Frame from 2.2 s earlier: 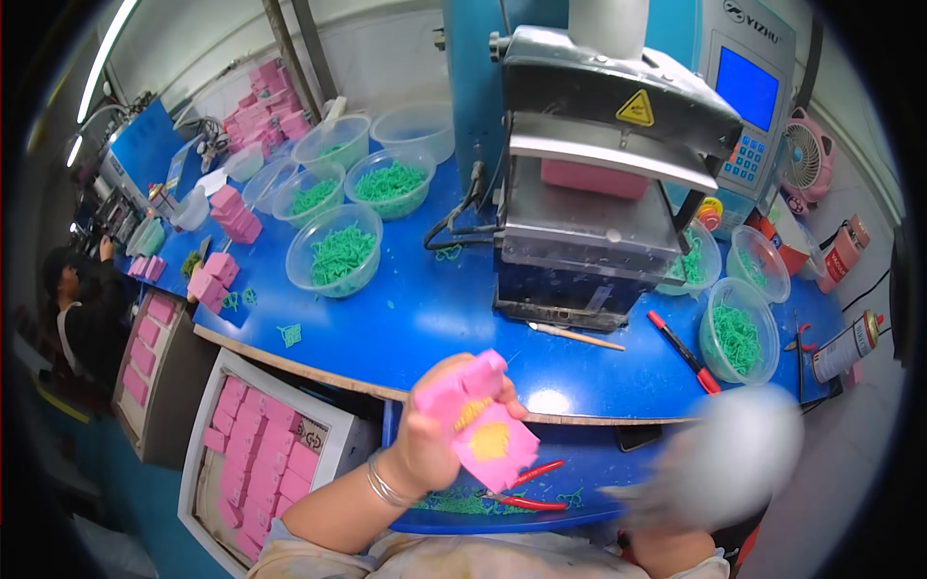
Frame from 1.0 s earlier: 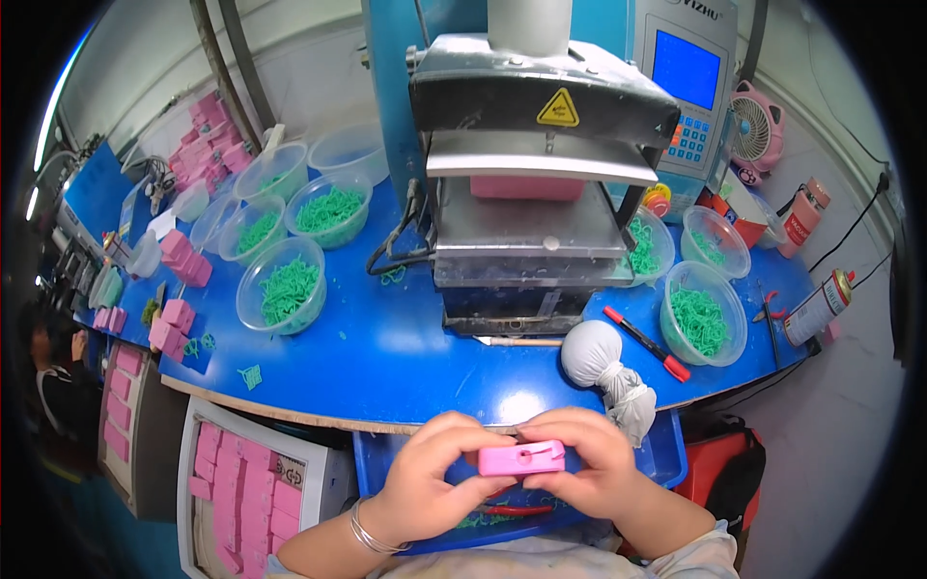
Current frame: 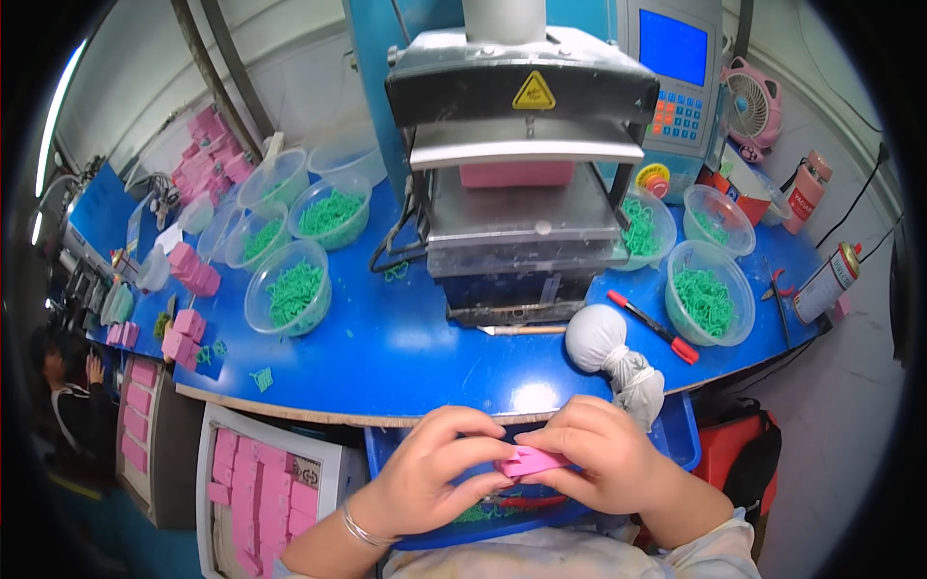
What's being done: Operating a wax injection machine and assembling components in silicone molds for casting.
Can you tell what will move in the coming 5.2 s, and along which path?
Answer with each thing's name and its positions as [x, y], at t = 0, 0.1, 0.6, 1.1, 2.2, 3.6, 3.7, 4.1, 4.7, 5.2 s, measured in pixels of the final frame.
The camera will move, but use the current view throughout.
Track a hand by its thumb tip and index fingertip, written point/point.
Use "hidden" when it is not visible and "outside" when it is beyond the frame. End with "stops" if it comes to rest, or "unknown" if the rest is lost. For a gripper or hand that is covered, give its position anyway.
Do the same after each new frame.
pink silicone mold: [532, 462] [531, 468] [518, 433] [396, 396] [440, 397] [337, 450] [428, 409] [430, 385] [440, 380] [447, 400]
pink silicone mold: [517, 174] [517, 174] [517, 174] [526, 181] [474, 362] [213, 549] stops
clear plastic plate: [521, 221] [521, 221] [521, 221] [522, 229] [458, 467] [462, 421] [470, 427] [450, 425] [468, 421] [475, 431]
left hand: [500, 465]/[490, 426] [506, 485]/[509, 466] [513, 464]/[485, 403] [388, 433]/[406, 342] [453, 433]/[440, 355] [389, 484]/[309, 412] [451, 456]/[408, 386] [447, 435]/[425, 373] [452, 423]/[425, 366] [456, 443]/[427, 386]
right hand: [535, 479]/[529, 438] [539, 485]/[534, 447] [532, 453]/[533, 420] [608, 230]/[551, 277] [519, 522]/[474, 486] [522, 461]/[502, 459] [532, 472]/[509, 467] [696, 302]/[691, 280] [676, 199]/[678, 186] [551, 504]/[527, 464]

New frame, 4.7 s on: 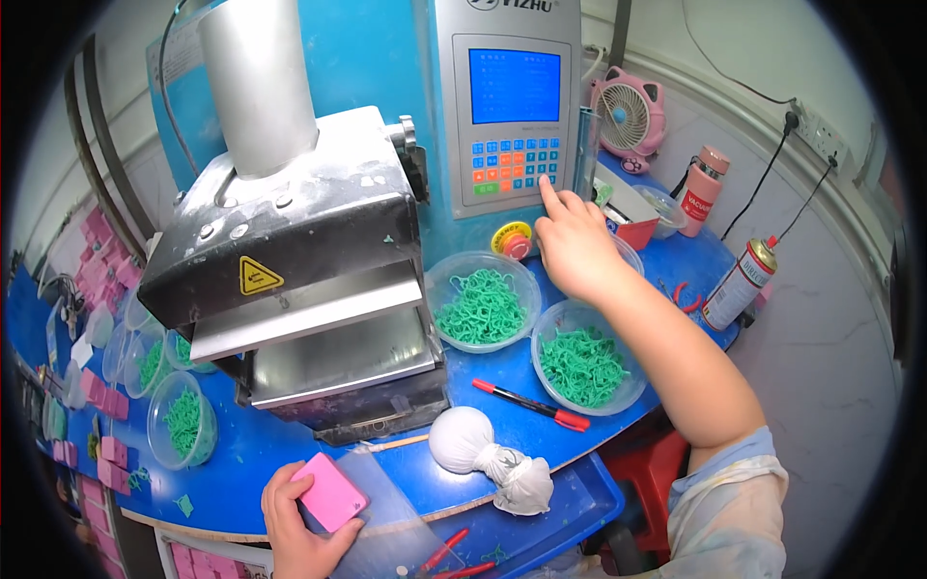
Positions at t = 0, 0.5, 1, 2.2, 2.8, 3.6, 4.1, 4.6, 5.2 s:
pink silicone mold: [329, 492] [341, 509] [386, 564] [328, 340] hidden hidden hidden hidden hidden
clear plastic plate: [369, 521] [376, 532] [416, 559] [357, 431] [339, 382] [339, 379] [340, 363] stops
left hand: [355, 526]/[309, 484] [365, 542]/[317, 502] outside/[381, 570] [364, 520]/[320, 479] [360, 522]/[320, 481] [355, 524]/[318, 486] [200, 553]/[196, 548] outside [352, 576]/[393, 538]
right hand: [545, 248]/[547, 231] outside/[436, 553] outside [447, 456]/[380, 422] [416, 386]/[391, 409] [400, 386]/[385, 412] [476, 511]/[459, 481] [498, 516]/[487, 496] outside/[420, 570]

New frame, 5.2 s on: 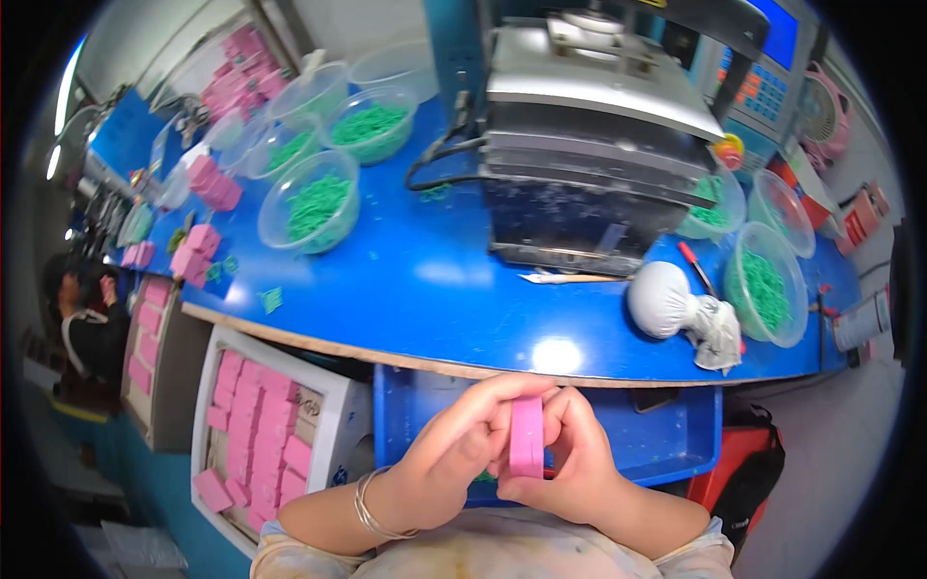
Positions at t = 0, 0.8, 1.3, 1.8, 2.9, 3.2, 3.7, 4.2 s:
pink silicone mold: [527, 437] [534, 417] [551, 417] [494, 401] [505, 480] [534, 465] stops
green wax lattice piece: hidden hidden [538, 417] [485, 383] [586, 385] [557, 391] stops
left hand: [490, 420]/[538, 392] [535, 452]/[535, 378] [525, 442]/[536, 373] [411, 417]/[504, 320] [490, 408]/[541, 412] [550, 429]/[567, 371] [528, 383]/[557, 414] [526, 383]/[556, 416]
right hand: [497, 484]/[539, 443] [537, 443]/[559, 436] [589, 421]/[566, 413] [572, 425]/[543, 431] [615, 404]/[624, 385] [584, 418]/[596, 408] [584, 413]/[597, 399] [581, 418]/[592, 401]

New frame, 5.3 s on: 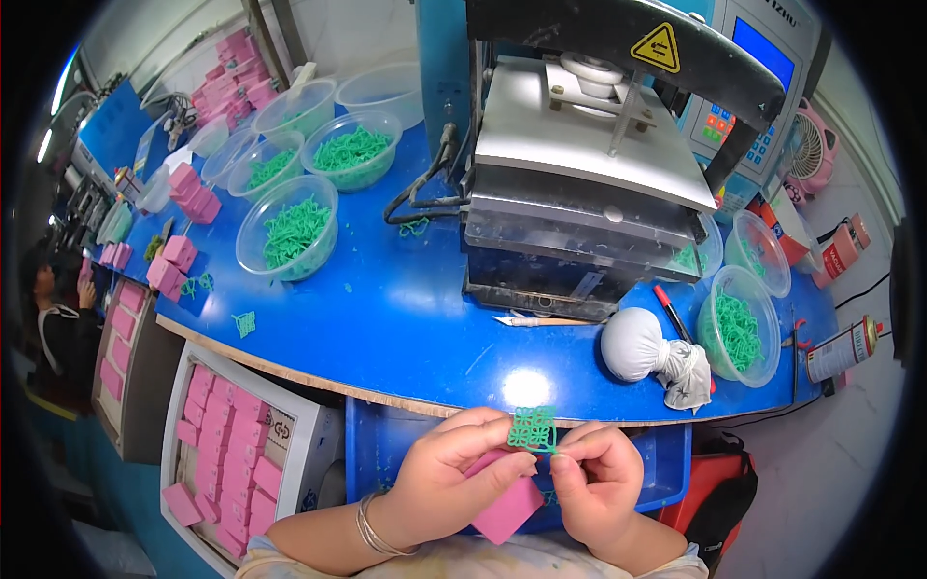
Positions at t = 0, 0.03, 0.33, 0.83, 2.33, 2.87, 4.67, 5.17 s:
left hand: [523, 470]/[539, 429] [523, 469]/[539, 432] [522, 464]/[539, 438] [522, 464]/[540, 436] [532, 472]/[533, 401] [526, 475]/[535, 410] [530, 478]/[531, 415] [501, 457]/[495, 394]

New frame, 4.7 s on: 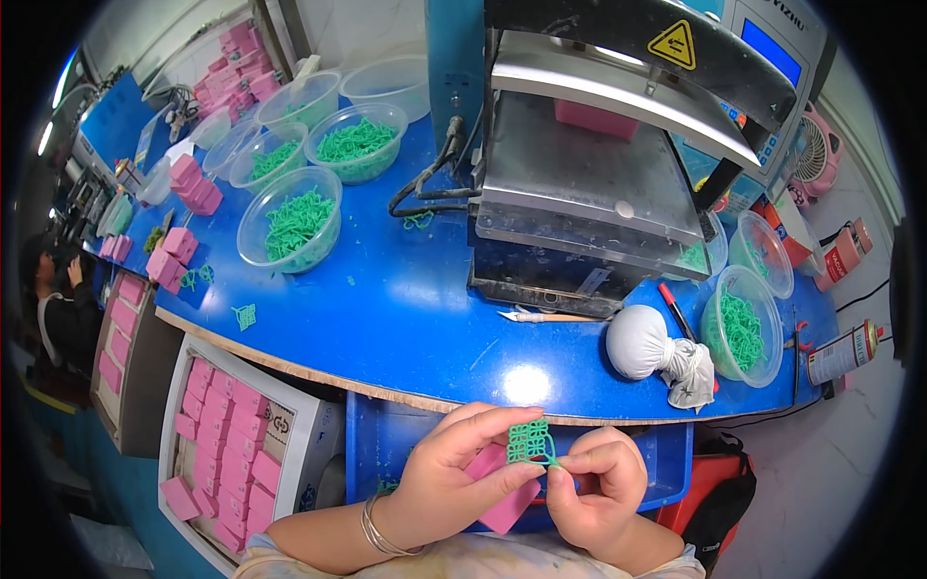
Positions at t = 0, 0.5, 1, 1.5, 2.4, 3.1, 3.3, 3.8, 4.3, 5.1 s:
pink silicone mold: [501, 492] [492, 492] [515, 501] [433, 430] [467, 451] [491, 445] [532, 491] [526, 476] [405, 342] [424, 383]
white cloth powder pouch: [658, 352] [658, 352] [658, 352] [658, 352] [513, 438] [642, 374] stops
clear plastic plate: [591, 195] [591, 195] [591, 195] [591, 195] [591, 195] [591, 195] [591, 195] [591, 195] [594, 199] [454, 450]
green wax lattice piece: [530, 441] [544, 414] [549, 389] stops
left hand: [533, 474]/[534, 411] [504, 453]/[498, 389] [523, 560]/[543, 425] [323, 351]/[467, 382] [402, 392]/[501, 375] [376, 449]/[532, 390] [496, 512]/[566, 479] [521, 510]/[532, 463] [420, 383]/[392, 296] [436, 429]/[435, 336]

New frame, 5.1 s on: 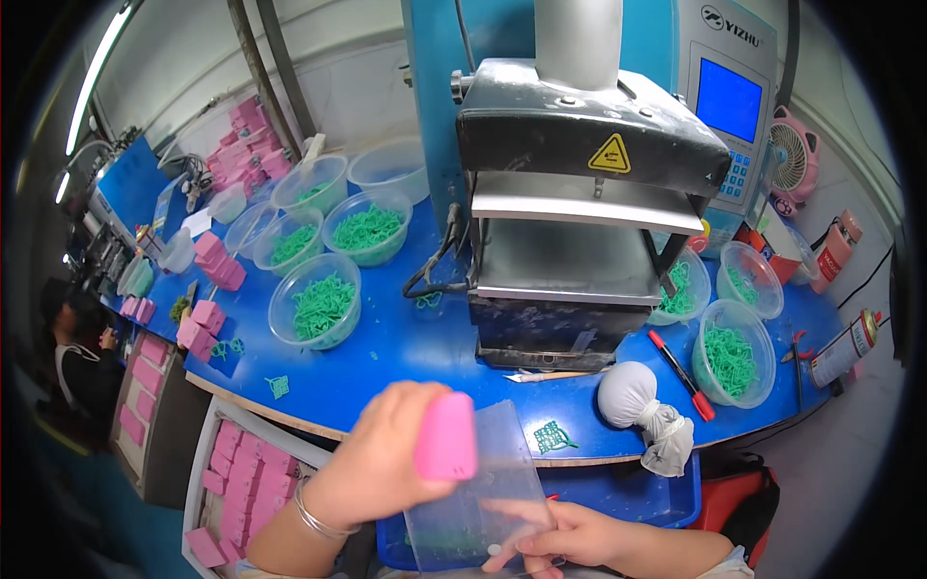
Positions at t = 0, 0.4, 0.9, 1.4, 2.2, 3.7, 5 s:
pink silicone mold: [446, 437] [461, 428] [461, 417] [460, 417] [463, 415] [464, 415] hidden
clear plastic plate: [475, 492] [484, 467] [483, 457] [487, 446] [490, 444] [497, 437] hidden
left hand: [458, 475]/[454, 398] [473, 476]/[459, 394] [473, 467]/[453, 391] [470, 461]/[449, 394] stops
right hand: [521, 546]/[489, 505] [523, 519]/[494, 490] [708, 379]/[702, 362] [710, 247]/[719, 233] [710, 237]/[712, 218] [711, 247]/[709, 230] [723, 235]/[722, 217]

